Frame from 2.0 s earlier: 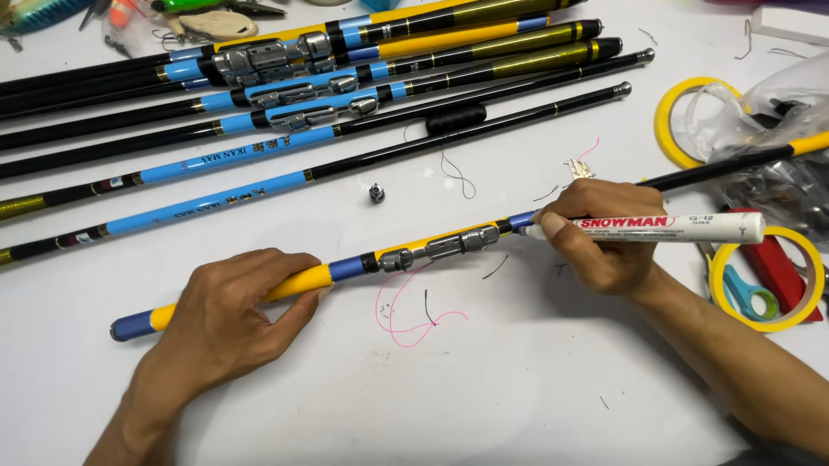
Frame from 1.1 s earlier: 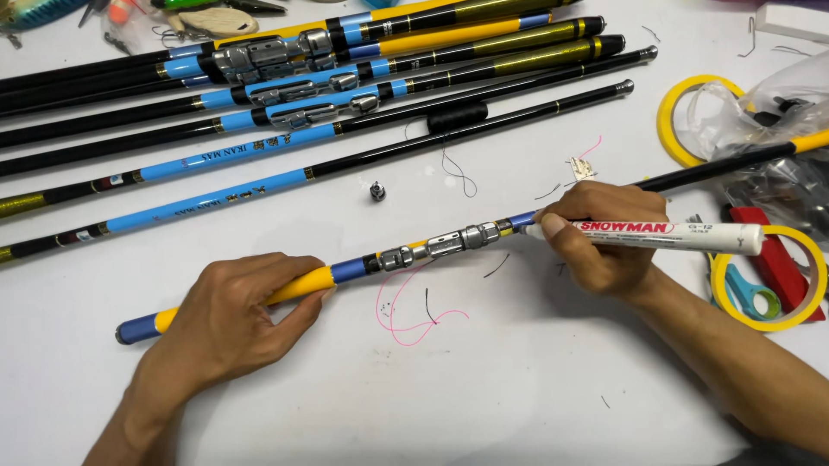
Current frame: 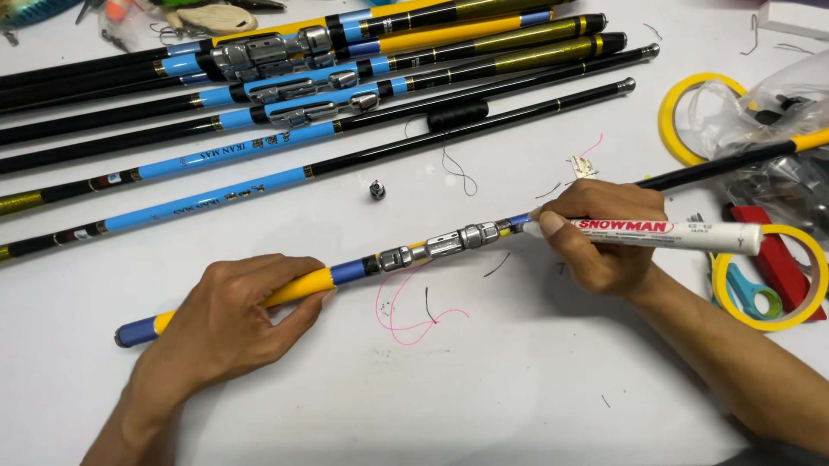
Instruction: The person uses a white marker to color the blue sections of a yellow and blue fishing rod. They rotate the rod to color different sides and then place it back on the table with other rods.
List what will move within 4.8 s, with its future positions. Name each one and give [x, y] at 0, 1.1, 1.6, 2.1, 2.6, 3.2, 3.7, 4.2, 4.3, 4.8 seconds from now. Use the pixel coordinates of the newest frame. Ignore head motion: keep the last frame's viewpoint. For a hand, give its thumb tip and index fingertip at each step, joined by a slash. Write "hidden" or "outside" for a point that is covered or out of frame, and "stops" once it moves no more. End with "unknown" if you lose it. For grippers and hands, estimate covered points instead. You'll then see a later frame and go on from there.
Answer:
white Snowman marker: [639, 232] [626, 236] [623, 238] [630, 243] [622, 243] [630, 236] [631, 231] [634, 228] [633, 228] [643, 233]
left hand: [320, 297]/[321, 270] [321, 295]/[320, 271] [322, 297]/[320, 271] [323, 299]/[322, 287] [325, 302]/[328, 283] stops
right hand: [553, 210]/[543, 226] [542, 217]/[538, 236] [539, 216]/[529, 229] [547, 219]/[530, 228] [539, 224]/[532, 238] [546, 213]/[534, 226] [548, 208]/[540, 226] [549, 212]/[549, 232] [551, 211]/[547, 232] [557, 212]/[545, 228]

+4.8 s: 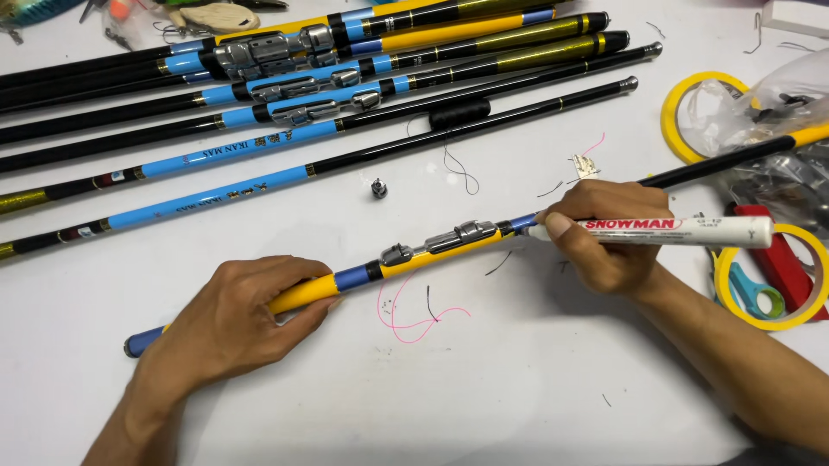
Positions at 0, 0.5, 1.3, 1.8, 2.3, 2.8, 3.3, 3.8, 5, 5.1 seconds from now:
white Snowman marker: [645, 232] [634, 231] [633, 227] [625, 230] [620, 236] [617, 237] [622, 239] [615, 234] stops
right hand: [559, 210]/[547, 226] [553, 208]/[541, 224] [550, 210]/[543, 227] [542, 212]/[543, 233] [538, 218]/[536, 236] [536, 221]/[532, 235] [540, 221]/[534, 235] [536, 214]/[526, 223] [536, 215]/[526, 228] [537, 218]/[527, 231]

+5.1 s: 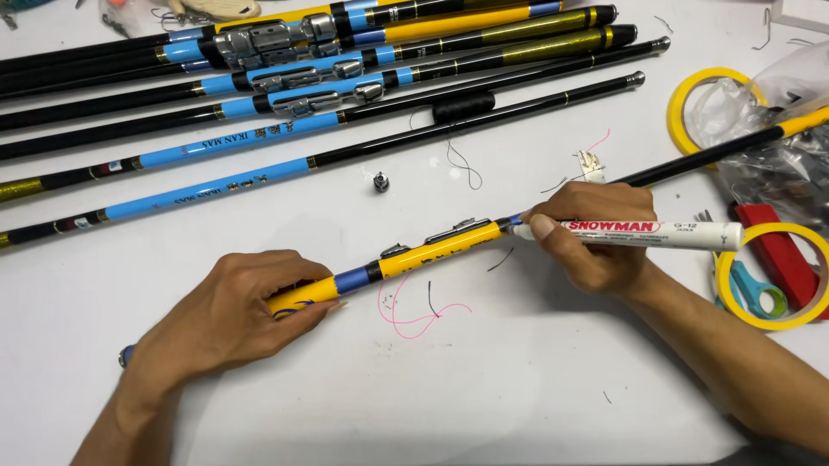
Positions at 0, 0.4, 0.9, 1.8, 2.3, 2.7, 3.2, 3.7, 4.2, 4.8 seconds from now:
white Snowman marker: [622, 233] [625, 229] [629, 225] [632, 223] [640, 223] [632, 223] [632, 222] [630, 223] [626, 225] [621, 226]
right hand: [542, 213]/[532, 226] [542, 214]/[542, 232] [545, 210]/[542, 229] [549, 210]/[548, 230] [556, 208]/[546, 223] [551, 204]/[540, 220] [549, 203]/[541, 221] [548, 208]/[546, 228] [543, 211]/[540, 231] [541, 207]/[529, 223]

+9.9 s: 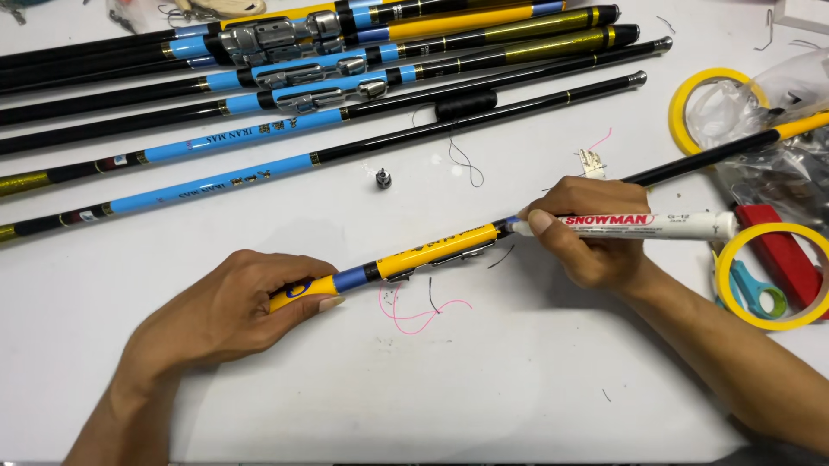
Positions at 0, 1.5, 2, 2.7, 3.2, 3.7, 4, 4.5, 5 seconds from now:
yellow, blue and black fishing rod: [514, 223] [515, 223] [520, 222] [520, 188] stops
white Snowman marker: [620, 227] [617, 220] [637, 226] [675, 216] [666, 235] [666, 260] [630, 265] [595, 300] [579, 292]
small black marker cap: [383, 179] [383, 179] [383, 179] [383, 179] [383, 179] [383, 179] [383, 179] [421, 188] [440, 222]
left hand: [330, 302]/[338, 287] [332, 302]/[340, 286] [330, 299]/[344, 276] [339, 257]/[316, 232] [341, 262]/[324, 219] [354, 243]/[336, 200] [386, 197]/[382, 163] [398, 188]/[418, 171] [416, 219]/[436, 195]
right hand: [538, 208]/[528, 224] [537, 206]/[526, 222] [568, 198]/[548, 188] [624, 175]/[620, 130] [619, 196]/[600, 143] [647, 237]/[594, 186] [580, 240]/[587, 198] [561, 294]/[541, 250] [553, 296]/[524, 244]

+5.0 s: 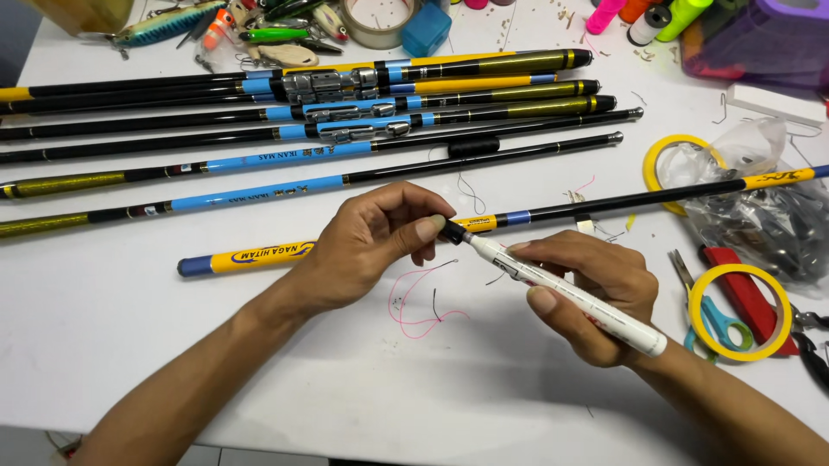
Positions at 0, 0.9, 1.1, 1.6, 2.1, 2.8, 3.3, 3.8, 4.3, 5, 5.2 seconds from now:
white Snowman marker: [562, 293] [532, 244] [487, 137] [385, 28] [387, 38] stops
small black marker cap: [452, 232] [433, 213] [419, 86] hidden hidden hidden hidden hidden hidden hidden hidden
left hand: [434, 225]/[450, 210] [433, 228]/[440, 200] [372, 174]/[371, 158] [371, 176]/[374, 168] [349, 88]/[355, 89] [555, 40]/[556, 19] [534, 62]/[550, 31] [547, 84]/[562, 62] [581, 181]/[594, 162] [467, 207]/[463, 202] [417, 208]/[413, 207]
right hand: [540, 291]/[519, 250] [512, 233]/[492, 217] [450, 137]/[472, 115] [368, 60]/[373, 13] [360, 164]/[404, 203] [353, 397]/[420, 402] [361, 410]/[424, 410] [395, 346]/[400, 319] [455, 320]/[411, 296] [552, 305]/[541, 280] [622, 269]/[615, 251]

